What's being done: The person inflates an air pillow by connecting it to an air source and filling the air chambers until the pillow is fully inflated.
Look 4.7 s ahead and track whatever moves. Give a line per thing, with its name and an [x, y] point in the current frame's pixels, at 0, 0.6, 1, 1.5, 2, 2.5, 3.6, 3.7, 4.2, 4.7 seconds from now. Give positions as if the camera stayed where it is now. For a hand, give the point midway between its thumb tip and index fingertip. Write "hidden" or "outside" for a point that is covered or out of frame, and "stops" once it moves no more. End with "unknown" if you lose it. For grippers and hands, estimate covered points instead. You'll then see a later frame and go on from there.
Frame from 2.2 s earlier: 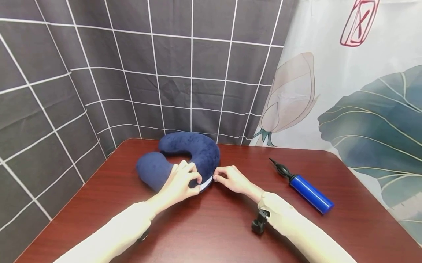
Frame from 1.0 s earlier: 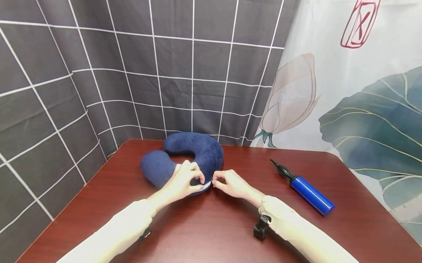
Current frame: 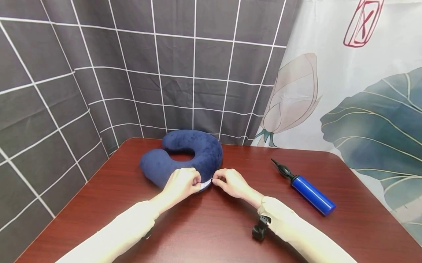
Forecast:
navy blue U-shaped neck pillow: [206, 156] [205, 156] [207, 157] [204, 156] [205, 148] [205, 149] [210, 152] [211, 152] [207, 148] [208, 154]
left hand: [200, 185] [203, 186] [212, 186] [219, 184] [212, 178] [210, 181] [212, 182] [212, 183] [218, 177] [207, 184]
right hand: [215, 183] [217, 184] [222, 182] [225, 180] [225, 179] [225, 180] [224, 188] [224, 189] [226, 182] [226, 181]

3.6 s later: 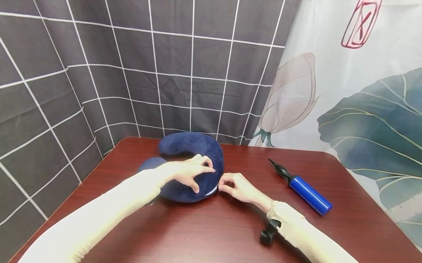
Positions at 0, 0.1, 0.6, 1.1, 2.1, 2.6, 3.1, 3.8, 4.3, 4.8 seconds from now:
left hand: [210, 183] [210, 183] [216, 177] [205, 185] [207, 187] [207, 185] [213, 178] [218, 177] [219, 175] [214, 181]

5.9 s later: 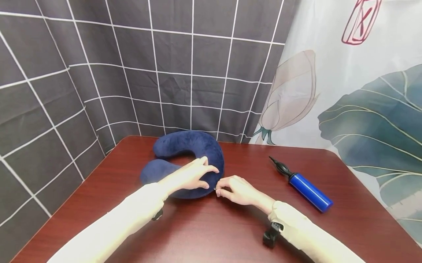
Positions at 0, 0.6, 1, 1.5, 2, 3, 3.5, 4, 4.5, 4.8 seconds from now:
navy blue U-shaped neck pillow: [208, 152] [209, 152] [208, 151] [209, 155] [210, 156] [214, 152] [215, 149] stops
left hand: [216, 180] [215, 180] [215, 180] [193, 181] [199, 181] [188, 173] [192, 176] [206, 178] [216, 178] [220, 179]
right hand: [220, 195] [218, 196] [218, 196] [221, 194] [225, 192] [238, 187] [240, 184] [244, 178] [245, 173] [242, 169]

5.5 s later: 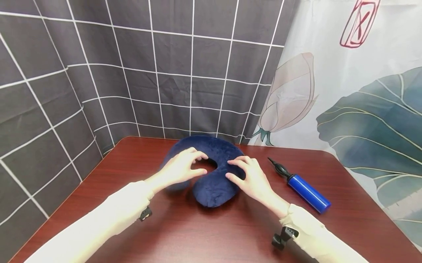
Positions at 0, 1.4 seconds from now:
left hand: [210, 167] [196, 164]
right hand: [230, 170] [242, 165]

